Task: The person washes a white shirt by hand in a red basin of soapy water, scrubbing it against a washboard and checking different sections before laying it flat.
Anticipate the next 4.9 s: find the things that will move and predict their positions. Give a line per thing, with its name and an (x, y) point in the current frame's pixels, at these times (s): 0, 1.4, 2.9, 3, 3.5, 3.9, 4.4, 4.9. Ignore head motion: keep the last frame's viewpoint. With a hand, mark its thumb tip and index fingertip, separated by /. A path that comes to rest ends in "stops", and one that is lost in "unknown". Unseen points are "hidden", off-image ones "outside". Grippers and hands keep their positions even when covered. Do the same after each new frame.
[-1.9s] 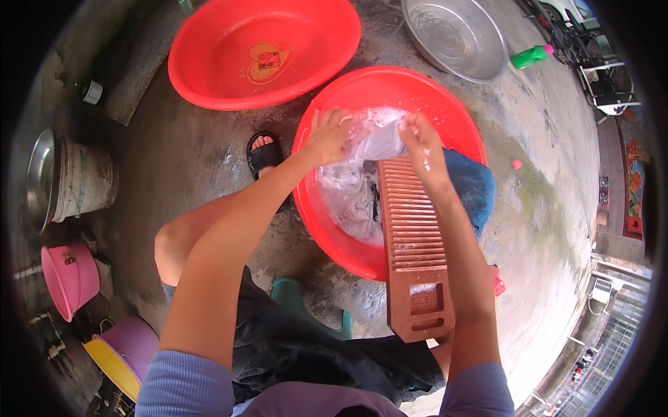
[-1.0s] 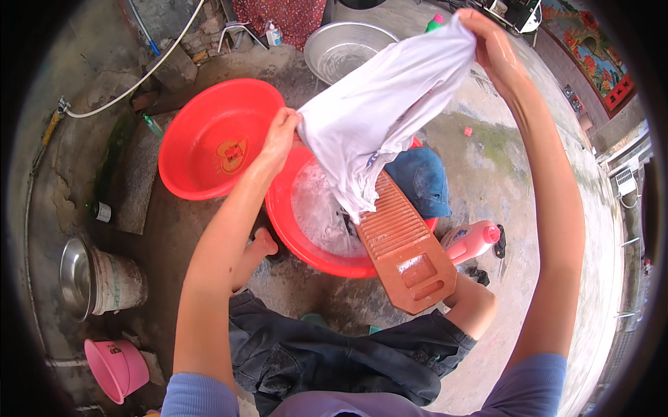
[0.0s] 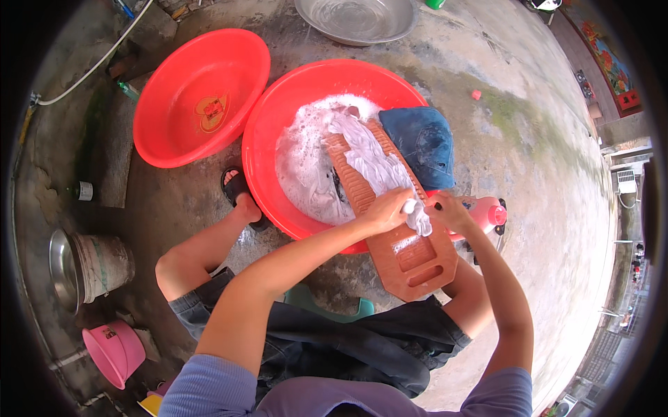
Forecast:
white shirt with pink and purple print: (378, 170) (335, 206) (341, 194) (341, 190) (373, 186) (389, 172) (313, 77) (313, 137)
orange-brown washboard: (395, 214) (395, 214) (395, 214) (395, 214) (395, 214) (320, 207) (373, 217) (369, 217)
left hand: (408, 214)/(412, 202) (343, 185)/(342, 187) (347, 163)/(342, 178) (347, 158)/(341, 171) (277, 151)/(291, 162) (310, 181)/(294, 158) (327, 218)/(329, 204) (268, 149)/(248, 133)
right hand: (427, 211)/(431, 199) (344, 184)/(345, 185) (359, 168)/(357, 180) (358, 161)/(363, 171) (449, 164)/(413, 170) (411, 133)/(396, 111) (331, 25)/(324, 18) (309, 181)/(308, 167)

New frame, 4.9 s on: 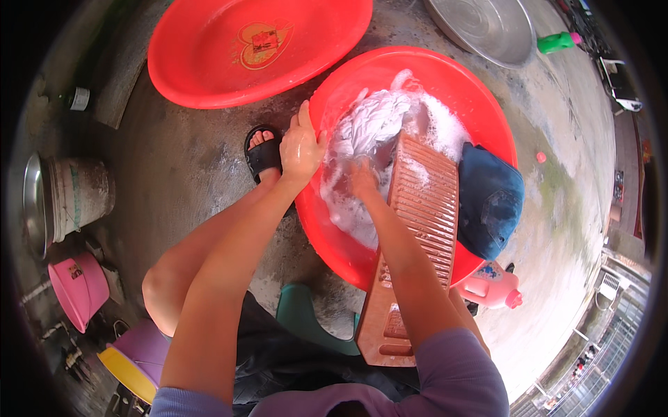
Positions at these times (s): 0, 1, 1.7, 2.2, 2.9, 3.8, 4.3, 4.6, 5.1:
white shirt with pink and purple print: (371, 125) (375, 140) (540, 89) (419, 138) (398, 144) (395, 155) (392, 227) (374, 220) (413, 164)
left hand: (323, 131)/(302, 101) (326, 132)/(308, 103) (436, 203)/(431, 133) (482, 202)/(497, 196) (467, 174)/(488, 177) (439, 184)/(455, 179) (461, 348)/(474, 359) (409, 324)/(425, 323) (460, 260)/(483, 248)
right hand: (346, 175)/(350, 157) (362, 160)/(362, 158) unknown

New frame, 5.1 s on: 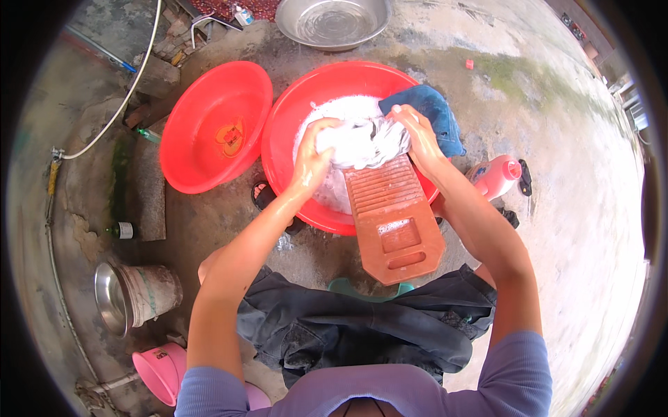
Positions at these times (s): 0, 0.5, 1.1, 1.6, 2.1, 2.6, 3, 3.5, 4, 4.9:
white shirt with pink and purple print: (362, 143) (373, 145) (377, 126) (386, 144) (219, 66) (224, 129) stops
orange-brown washboard: (387, 203) (387, 203) (387, 203) (387, 203) (387, 203) (387, 203) (358, 205) (347, 203) (382, 197) (375, 195)
left hand: (335, 144)/(338, 128) (316, 136)/(329, 131) (262, 83)/(308, 68) (375, 180)/(379, 107) (121, 34)/(120, 31) (295, 154)/(271, 135) (328, 177)/(313, 171) (319, 189)/(308, 176) (334, 180)/(333, 174) (302, 123)/(321, 124)
right hand: (392, 116)/(391, 122) (432, 171)/(420, 156) (430, 161)/(397, 112) (419, 116)/(409, 103) (481, 101)/(472, 105) (407, 173)/(408, 166) (372, 192)/(391, 171) (389, 183)/(386, 171) (410, 179)/(408, 167) (351, 161)/(350, 147)

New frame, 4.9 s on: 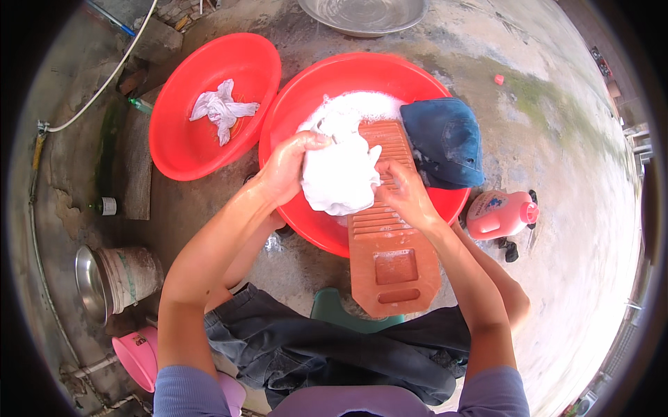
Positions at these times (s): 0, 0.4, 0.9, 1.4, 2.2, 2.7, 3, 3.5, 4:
white shirt with small dark logo: (338, 167) (367, 148) (433, 163) (386, 220) (388, 150) (388, 211) (383, 206) (371, 214) (368, 224)
left hand: (321, 138)/(343, 141) (330, 111)/(366, 95) (290, 148)/(301, 141) (306, 226)/(308, 232) (259, 133)/(264, 122) (332, 267)/(331, 264) (350, 240)/(334, 230) (288, 280)/(293, 272) (270, 286)/(277, 282)
right hand: (371, 189)/(372, 169) (399, 182)/(412, 163) (570, 172)/(552, 160) (457, 270)/(460, 262) (553, 162)/(548, 151) (469, 237)/(466, 240) (414, 248)/(428, 233) (430, 289)/(432, 281) (451, 317)/(444, 305)

